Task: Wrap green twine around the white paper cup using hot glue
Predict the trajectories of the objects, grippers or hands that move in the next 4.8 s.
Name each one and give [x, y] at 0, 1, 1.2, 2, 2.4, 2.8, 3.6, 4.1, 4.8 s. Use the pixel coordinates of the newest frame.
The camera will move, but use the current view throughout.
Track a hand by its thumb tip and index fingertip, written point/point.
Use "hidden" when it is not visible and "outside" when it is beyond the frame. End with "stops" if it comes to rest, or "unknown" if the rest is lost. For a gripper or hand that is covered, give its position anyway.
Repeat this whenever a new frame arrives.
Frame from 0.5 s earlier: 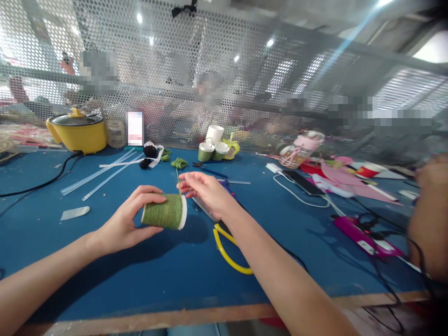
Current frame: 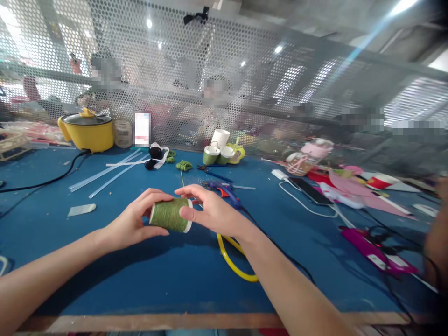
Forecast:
white paper cup wrapped in green twine: [171, 215] [173, 219] [174, 223] [170, 222] [169, 215] [164, 205] [163, 204] [164, 205] [168, 208]
blue hot glue gun: [225, 191] [225, 191] [225, 191] [225, 188] [227, 177] [220, 199] [217, 207] [219, 203] [219, 199]
left hand: [167, 230]/[173, 200] [168, 228]/[172, 202] [167, 234]/[174, 203] [165, 235]/[180, 205] [164, 226]/[172, 202] [160, 214]/[167, 193] [159, 214]/[165, 193] [159, 215]/[168, 196] [158, 214]/[172, 205]
right hand: [176, 210]/[173, 194] [189, 184]/[180, 198] [175, 173]/[170, 189] [221, 191]/[223, 188] [223, 192]/[224, 191] [212, 211]/[219, 220] [214, 214]/[214, 220] [213, 213]/[214, 216] [214, 209]/[218, 217]

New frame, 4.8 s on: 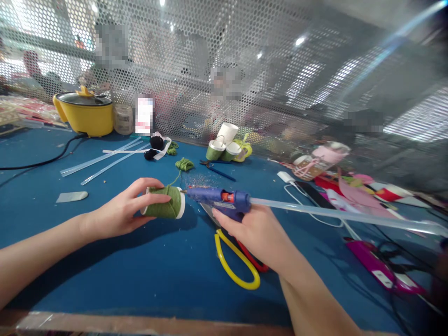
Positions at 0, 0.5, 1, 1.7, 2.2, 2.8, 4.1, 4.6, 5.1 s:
white paper cup wrapped in green twine: [165, 203] [163, 200] [161, 198] [165, 205] [163, 201] [160, 198] [163, 199] [168, 209] [169, 214]
blue hot glue gun: [223, 199] [223, 202] [222, 208] [222, 199] [223, 202] [221, 207] [229, 181] [234, 191] [234, 191]
left hand: [153, 209]/[170, 200] [156, 210]/[167, 190] [157, 208]/[164, 185] [155, 212]/[170, 200] [157, 212]/[167, 191] [157, 208]/[163, 184] [159, 210]/[166, 186] [157, 216]/[172, 196] [160, 224]/[170, 201]
right hand: [215, 209]/[219, 218] [216, 211]/[214, 216] [216, 215]/[214, 219] [215, 209]/[221, 221] [216, 211]/[216, 217] [215, 215]/[215, 221] [226, 179]/[227, 194] [193, 178]/[187, 191] [177, 183]/[180, 186]

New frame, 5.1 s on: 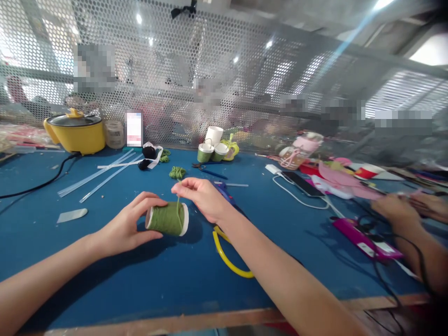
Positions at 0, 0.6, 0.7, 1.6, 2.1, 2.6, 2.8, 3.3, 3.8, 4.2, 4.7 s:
white paper cup wrapped in green twine: [167, 218] [169, 228] [169, 228] [171, 224] [171, 223] [171, 223] [171, 222] [165, 208] [159, 214] [164, 223] [170, 235]
small bundle of green twine: [177, 173] [179, 174] [179, 174] [179, 174] [180, 173] [180, 173] [179, 173] [176, 173] [176, 173] [173, 176] [160, 168]
left hand: [160, 230]/[166, 206] [163, 239]/[167, 212] [162, 240]/[168, 212] [160, 238]/[169, 212] [160, 238]/[169, 211] [161, 238]/[168, 212] [160, 235]/[168, 212] [158, 221]/[160, 197] [160, 212]/[162, 199] [165, 235]/[165, 206] [168, 252]/[177, 205]
right hand: [171, 188]/[174, 191] [183, 179]/[187, 187] [182, 182]/[186, 189] [176, 195]/[182, 203] [173, 197]/[179, 204] [172, 198]/[179, 204] [173, 194]/[178, 204] [179, 203]/[171, 197] [168, 221]/[166, 195] [174, 175]/[164, 191] [171, 141]/[170, 153]

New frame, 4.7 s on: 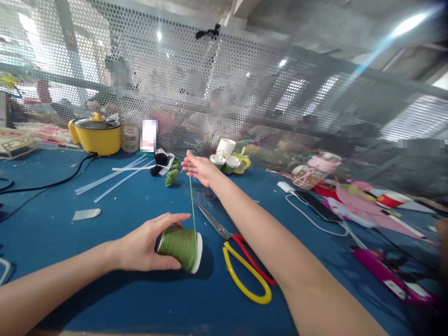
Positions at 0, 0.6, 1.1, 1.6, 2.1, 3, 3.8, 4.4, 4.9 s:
white paper cup wrapped in green twine: [181, 247] [180, 248] [177, 239] [180, 241] [180, 240] [175, 224] [171, 216] [169, 221] [169, 221]
blue hot glue gun: [229, 202] [229, 202] [229, 202] [229, 202] [229, 202] [226, 201] [234, 210] [224, 229] [224, 228]
small bundle of green twine: [172, 176] [179, 169] [174, 172] stops
left hand: [178, 265]/[190, 216] [178, 267]/[191, 214] [177, 257]/[186, 219] [179, 254]/[188, 212] [181, 254]/[185, 207] [177, 236]/[179, 207] [171, 227]/[174, 200] [170, 229]/[171, 206] [170, 230]/[173, 206]
right hand: [185, 151]/[183, 162] [163, 130]/[163, 143] [170, 169]/[179, 172] [177, 173]/[164, 200] [181, 185]/[173, 217] [226, 200]/[225, 198] [222, 221]/[219, 226] [223, 234]/[222, 244] [221, 236]/[221, 244]

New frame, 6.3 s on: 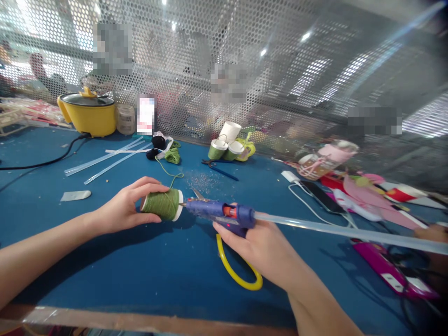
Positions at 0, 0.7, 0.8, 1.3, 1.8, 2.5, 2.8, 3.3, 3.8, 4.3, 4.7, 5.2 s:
left hand: [161, 215]/[169, 190] [158, 215]/[171, 198] [158, 216]/[172, 197] [162, 213]/[167, 188] [162, 212]/[166, 188] [158, 214]/[171, 197] [157, 216]/[172, 202] [157, 217]/[173, 203] [158, 215]/[172, 198] [162, 216]/[168, 190] stops

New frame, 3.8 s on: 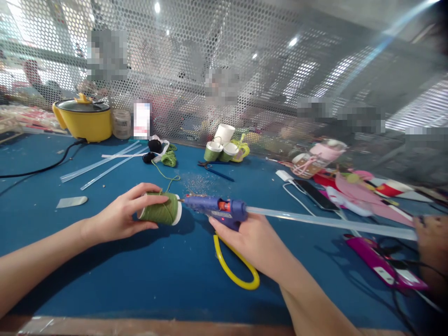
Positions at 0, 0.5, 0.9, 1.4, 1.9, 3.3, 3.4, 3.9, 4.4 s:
white paper cup wrapped in green twine: [161, 208] [158, 207] [158, 207] [158, 207] [161, 209] [164, 214] [166, 216] [167, 225] [166, 225]
blue hot glue gun: [219, 208] [217, 211] [215, 215] [215, 213] [217, 207] [232, 188] stops
left hand: [155, 219]/[168, 200] [159, 219]/[164, 193] [159, 215]/[162, 191] [158, 216]/[161, 192] [158, 222]/[167, 197] [155, 223]/[171, 206] [155, 226]/[173, 213] [156, 234]/[176, 216] [163, 239]/[169, 206]
right hand: [214, 217]/[213, 223] [214, 220]/[209, 222] [212, 224]/[209, 227] [211, 223]/[207, 224] [211, 217]/[217, 227] [199, 177]/[199, 190] [182, 179]/[177, 198] [167, 199]/[170, 202] [194, 177]/[196, 187]

